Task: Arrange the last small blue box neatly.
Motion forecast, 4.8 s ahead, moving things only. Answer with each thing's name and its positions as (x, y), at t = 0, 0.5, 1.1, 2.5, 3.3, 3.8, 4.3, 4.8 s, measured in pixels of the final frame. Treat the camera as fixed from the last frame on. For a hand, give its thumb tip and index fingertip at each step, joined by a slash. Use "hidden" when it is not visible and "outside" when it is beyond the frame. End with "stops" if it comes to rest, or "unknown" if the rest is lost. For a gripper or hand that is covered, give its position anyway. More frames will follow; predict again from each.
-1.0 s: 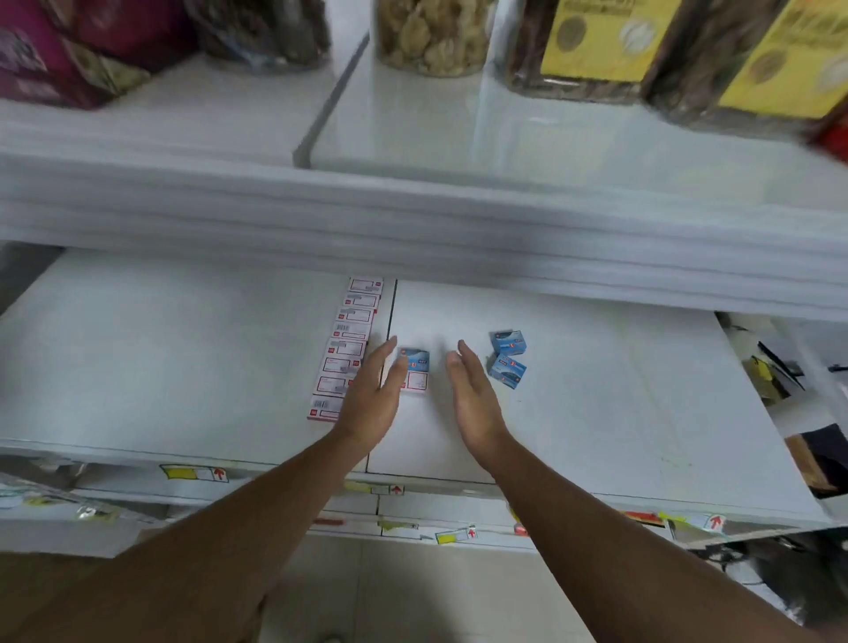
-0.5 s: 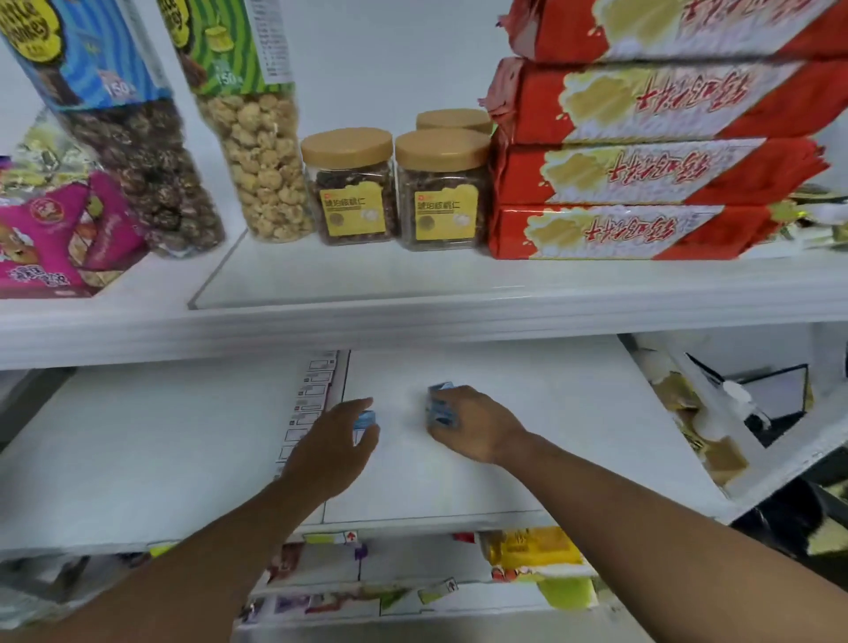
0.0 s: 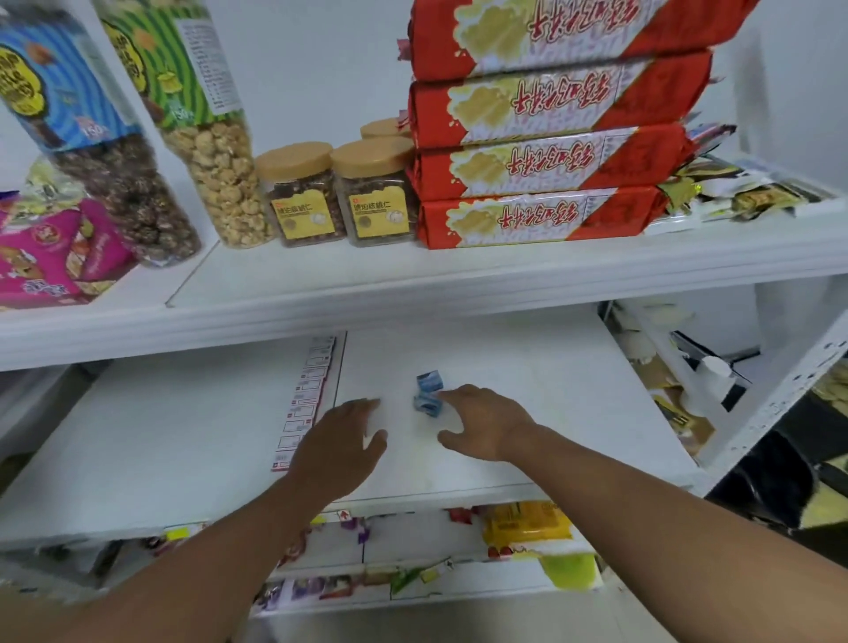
small blue box: (427, 406) (427, 406) (427, 406) (418, 431) (339, 530) (350, 467) (387, 498) (347, 517)
small blue box: (429, 382) (429, 382) (429, 382) (429, 382) (427, 398) (493, 417) (499, 454) (470, 479)
left hand: (382, 425)/(376, 395) (374, 479)/(368, 444) (415, 452)/(403, 424) (423, 436)/(414, 422) (344, 532)/(332, 509) (357, 469)/(350, 445) (395, 511)/(393, 487) (352, 533)/(352, 505)
right hand: (439, 433)/(441, 393) (432, 492)/(438, 440) (474, 461)/(472, 418) (482, 427)/(473, 404) (426, 403)/(415, 389) (499, 422)/(477, 401) (509, 460)/(483, 431) (477, 486)/(451, 452)

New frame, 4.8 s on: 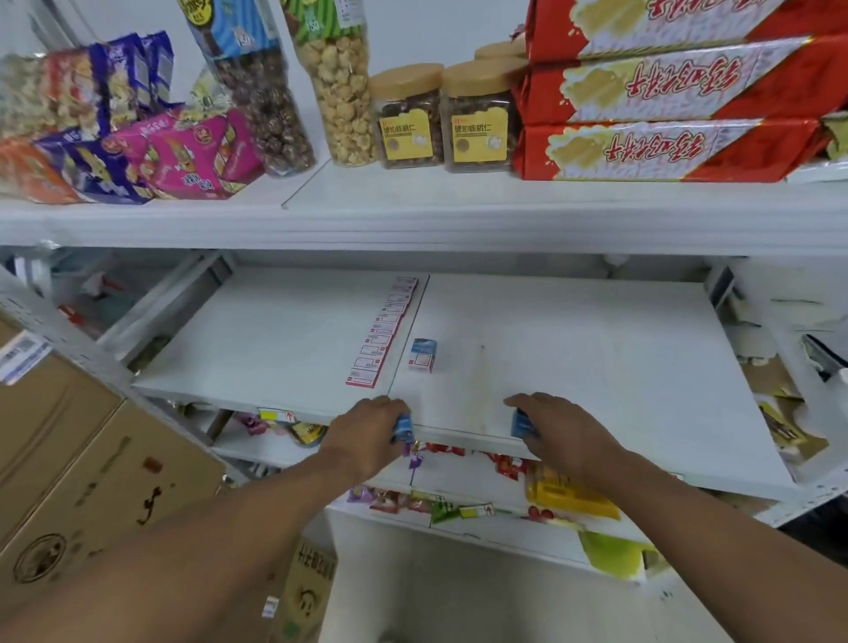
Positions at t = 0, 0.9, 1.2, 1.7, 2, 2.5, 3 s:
small blue box: (403, 430) (412, 387) (408, 384) (408, 384) (408, 384) (408, 384) (412, 378)
small blue box: (522, 424) (459, 424) (425, 406) (395, 406) (393, 406) (400, 406) (403, 388)
left hand: (405, 442)/(409, 420) (407, 398)/(415, 370) (371, 405)/(376, 382) (353, 448)/(361, 427) (362, 433)/(371, 414) (380, 388)/(379, 377) (384, 359)/(398, 358)
right hand: (528, 432)/(508, 396) (461, 436)/(457, 406) (429, 418)/(426, 397) (398, 417)/(396, 397) (407, 403)/(413, 399) (414, 389)/(422, 379) (413, 356)/(421, 359)

